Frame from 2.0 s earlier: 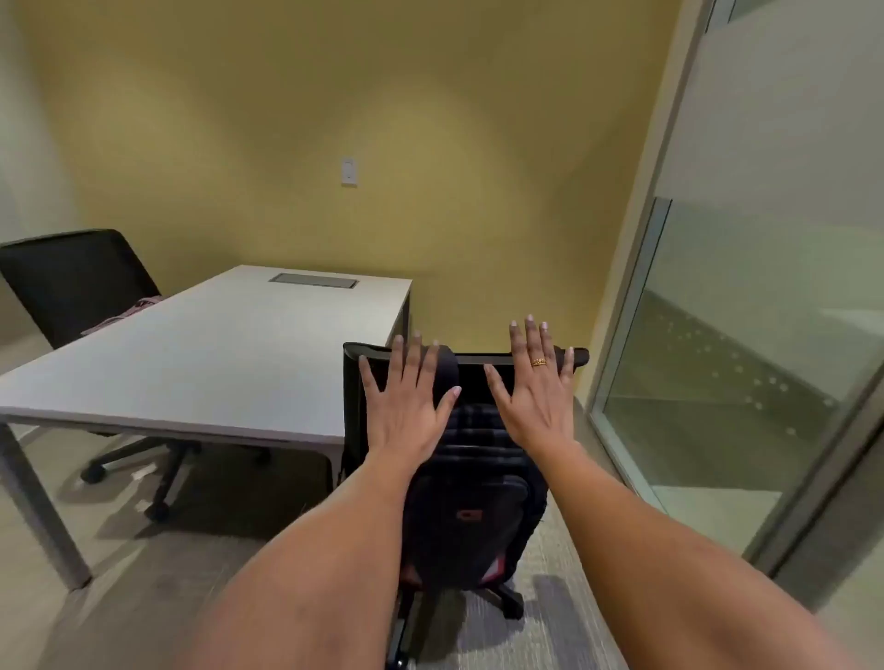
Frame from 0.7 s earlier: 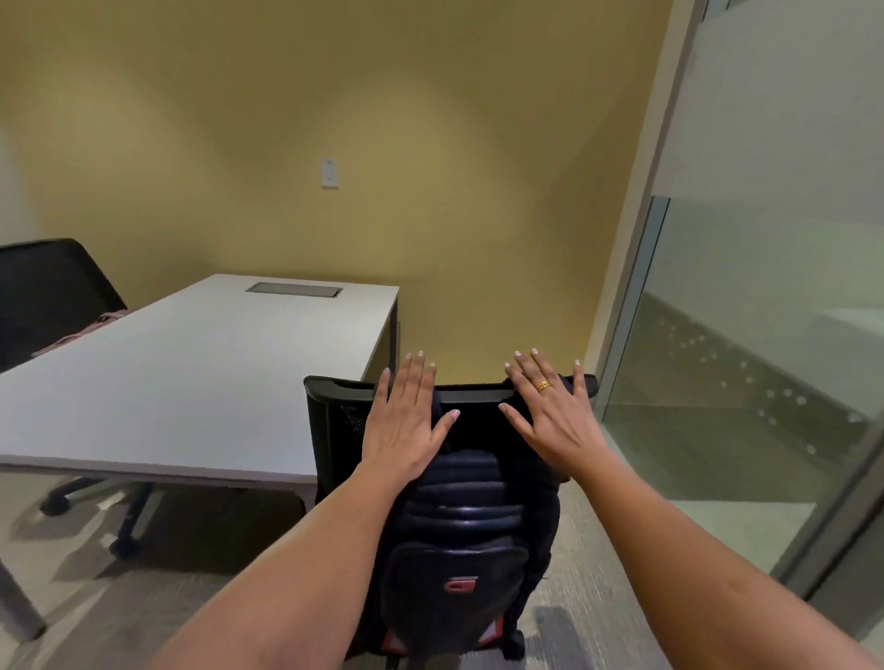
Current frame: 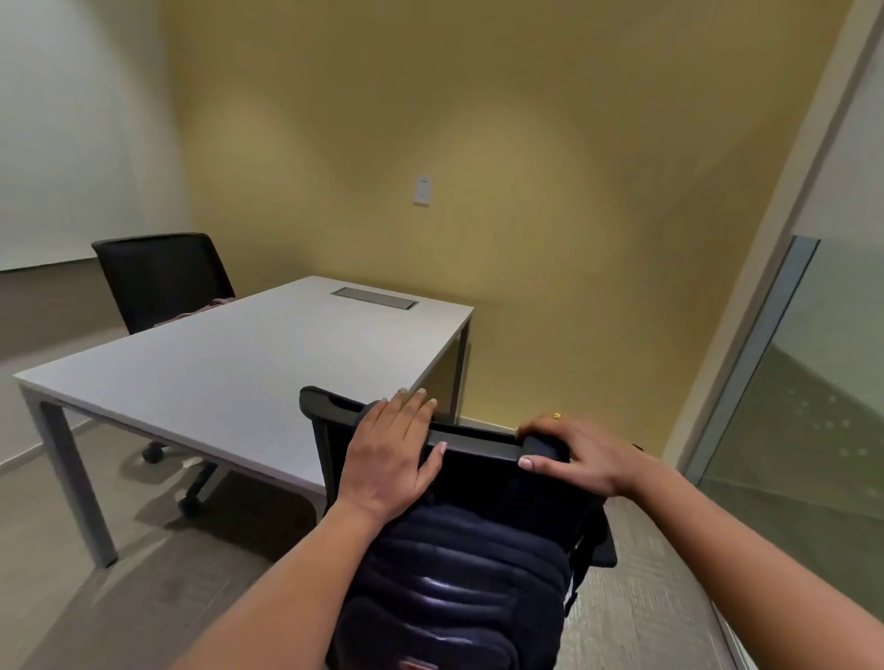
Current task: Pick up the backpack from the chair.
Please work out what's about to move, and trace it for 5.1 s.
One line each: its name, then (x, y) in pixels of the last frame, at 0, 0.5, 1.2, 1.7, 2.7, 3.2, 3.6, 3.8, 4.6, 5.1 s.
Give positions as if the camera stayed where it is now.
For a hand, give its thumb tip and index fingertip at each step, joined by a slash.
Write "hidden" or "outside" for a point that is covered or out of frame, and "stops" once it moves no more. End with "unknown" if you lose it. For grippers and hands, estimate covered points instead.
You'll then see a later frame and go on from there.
black backpack with red logo: (453, 601) (449, 604) (447, 585) (445, 594) (443, 602) (416, 618) (429, 602) (416, 594) (361, 608) (330, 620)
left hand: (440, 440)/(427, 413) (433, 441)/(422, 414) (437, 426)/(424, 412) (437, 428)/(418, 411) (439, 431)/(420, 415) (444, 443)/(418, 427) (382, 518)/(421, 413) (336, 447)/(393, 403) (191, 438)/(254, 401) (89, 440)/(154, 446)
right hand: (518, 455)/(515, 441) (548, 475)/(544, 432) (558, 465)/(554, 433) (568, 487)/(572, 449) (629, 504)/(633, 500) (612, 499)/(622, 509) (603, 470)/(622, 495) (570, 459)/(593, 491) (451, 364)/(499, 407) (413, 312)/(471, 364)

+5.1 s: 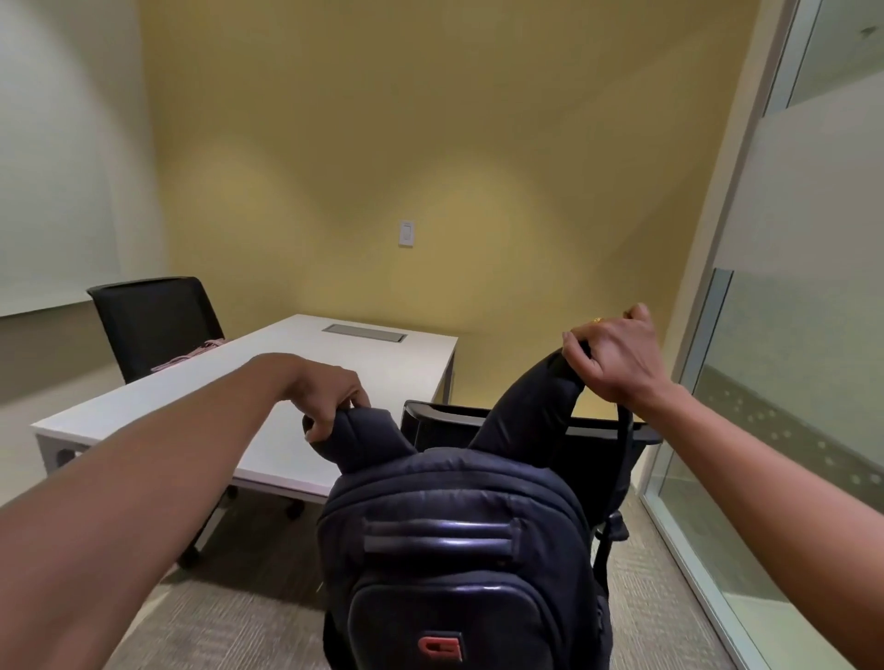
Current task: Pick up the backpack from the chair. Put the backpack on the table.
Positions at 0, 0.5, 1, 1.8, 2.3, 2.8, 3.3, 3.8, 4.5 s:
black backpack with red logo: (459, 580) (406, 588) (394, 585) (502, 567) (638, 591) (805, 604) outside outside (864, 392)
left hand: (311, 438)/(351, 441) (269, 377)/(331, 376) (229, 360)/(303, 318) (453, 430)/(460, 364) (619, 425)/(595, 386) outside/(866, 421) outside outside (824, 344)/(784, 306)
right hand: (568, 330)/(593, 361) (577, 297)/(594, 343) (538, 230)/(562, 279) (635, 175)/(661, 236) outside outside outside outside outside

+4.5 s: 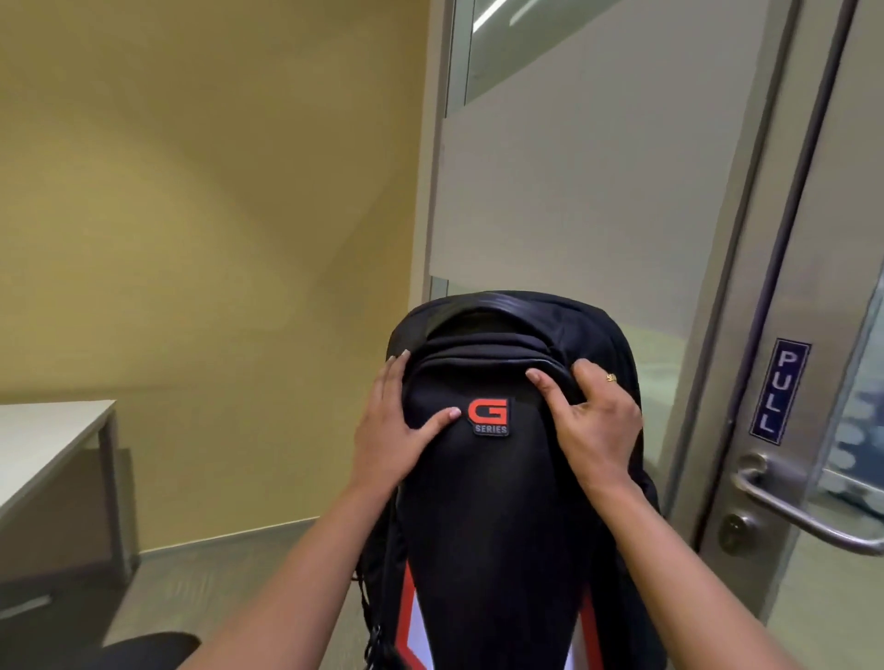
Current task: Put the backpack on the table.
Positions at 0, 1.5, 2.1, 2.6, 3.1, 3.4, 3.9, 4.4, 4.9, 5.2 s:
black backpack with red logo: (500, 490) (379, 346) (289, 324) (199, 312) (68, 303) (11, 308) outside outside outside outside
left hand: (456, 408)/(408, 348) (348, 292)/(343, 294) (257, 275)/(253, 276) (157, 260)/(151, 263) (15, 247)/(3, 248) outside outside outside outside outside
right hand: (532, 372)/(578, 400) (390, 291)/(403, 300) (293, 275)/(307, 283) (194, 260)/(210, 268) (70, 251)/(89, 260) (9, 264)/(33, 269) outside outside/(4, 298) outside outside

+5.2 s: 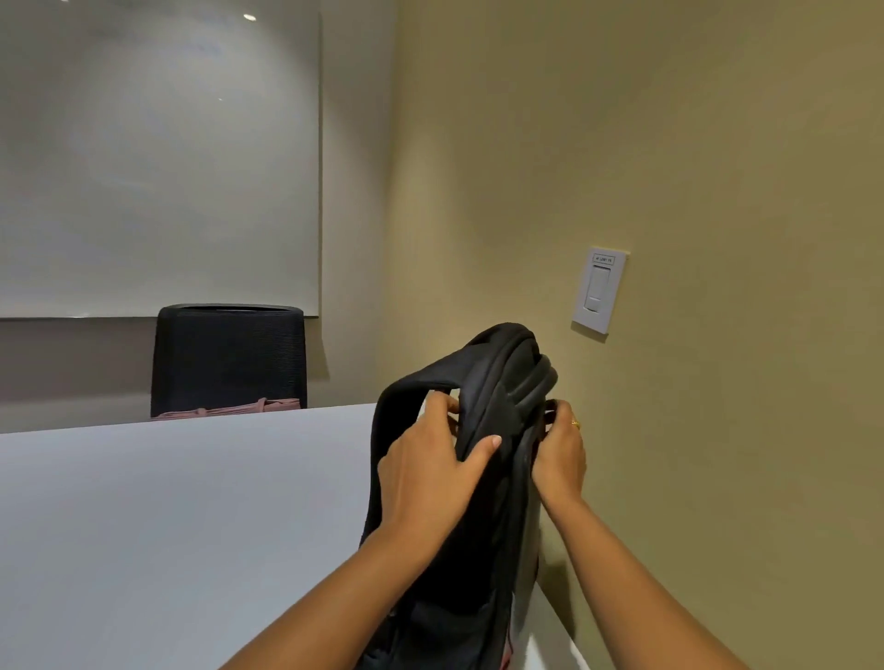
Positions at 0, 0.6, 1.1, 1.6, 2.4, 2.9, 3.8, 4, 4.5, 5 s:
black backpack with red logo: (456, 518) (466, 527) (538, 502) (564, 492) (543, 501) (541, 508) (551, 512) (537, 495) stops
left hand: (496, 426)/(459, 399) (541, 378)/(551, 356) (616, 369)/(587, 362) (656, 366)/(628, 354) (493, 378)/(496, 327) (494, 401)/(486, 339) (494, 560)/(479, 488) (492, 608)/(479, 526) outside unknown
right hand: (547, 418)/(546, 410) (461, 443)/(519, 393) (616, 448)/(629, 402) (679, 442)/(701, 402) (563, 441)/(550, 400) (548, 449)/(538, 395) (520, 578)/(524, 514) (532, 636)/(539, 564) outside unknown

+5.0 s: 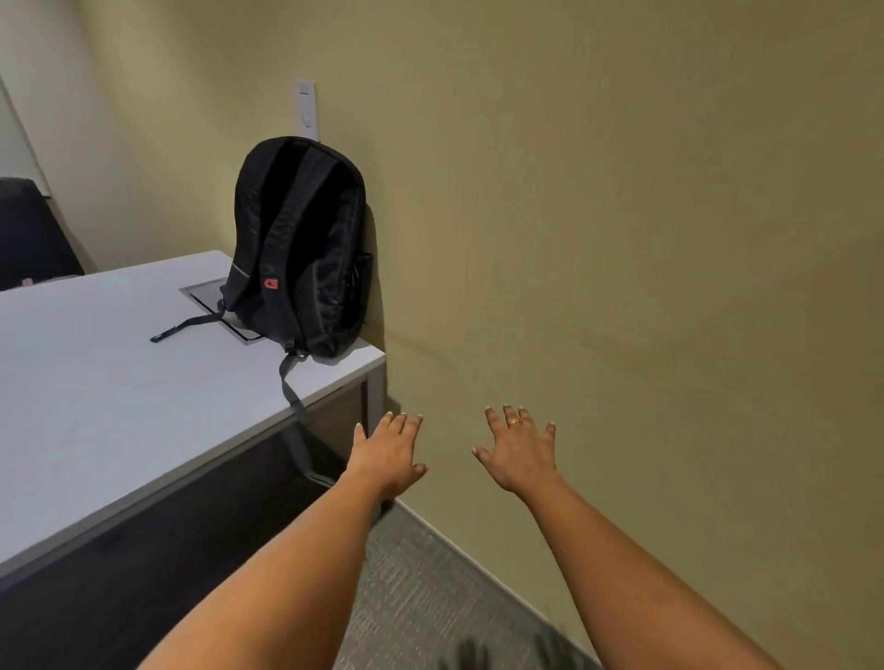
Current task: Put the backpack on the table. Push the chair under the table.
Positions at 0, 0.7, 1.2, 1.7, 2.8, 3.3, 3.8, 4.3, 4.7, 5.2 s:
left hand: (427, 460)/(418, 407) outside outside unknown
right hand: (472, 441)/(490, 401) outside outside unknown

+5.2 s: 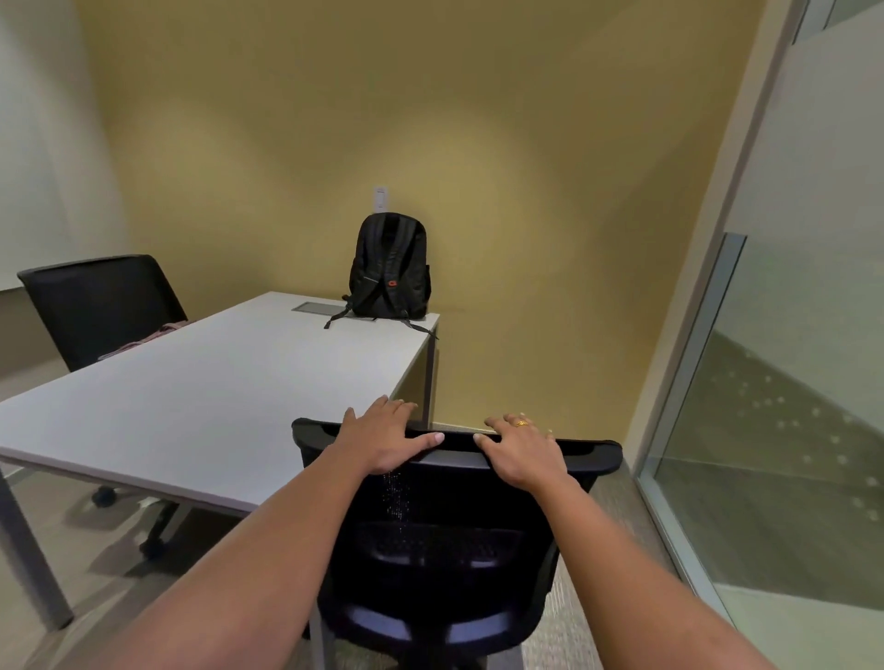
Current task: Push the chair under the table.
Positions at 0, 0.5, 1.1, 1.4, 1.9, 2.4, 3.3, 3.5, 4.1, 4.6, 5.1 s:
black mesh office chair: (442, 541) (442, 541) (442, 541) (459, 505) (488, 485) (500, 467) (495, 438) (485, 430) (456, 407) (432, 390) (419, 382)
left hand: (442, 432)/(414, 399) (459, 426)/(434, 405) (489, 406)/(454, 390) (508, 397)/(470, 383) (556, 374)/(512, 373) (585, 350)/(547, 364) (576, 317)/(552, 314) (566, 311)/(544, 302) (520, 295)/(502, 288) (490, 286)/(473, 280) (473, 280)/(456, 275)
right hand: (477, 429)/(486, 415) (487, 423)/(494, 416) (510, 398)/(508, 398) (527, 389)/(519, 388) (561, 367)/(548, 369) (578, 344)/(563, 347) (570, 316)/(554, 303) (561, 311)/(545, 297) (519, 293)/(505, 282) (490, 283)/(476, 274) (471, 278)/(458, 270)

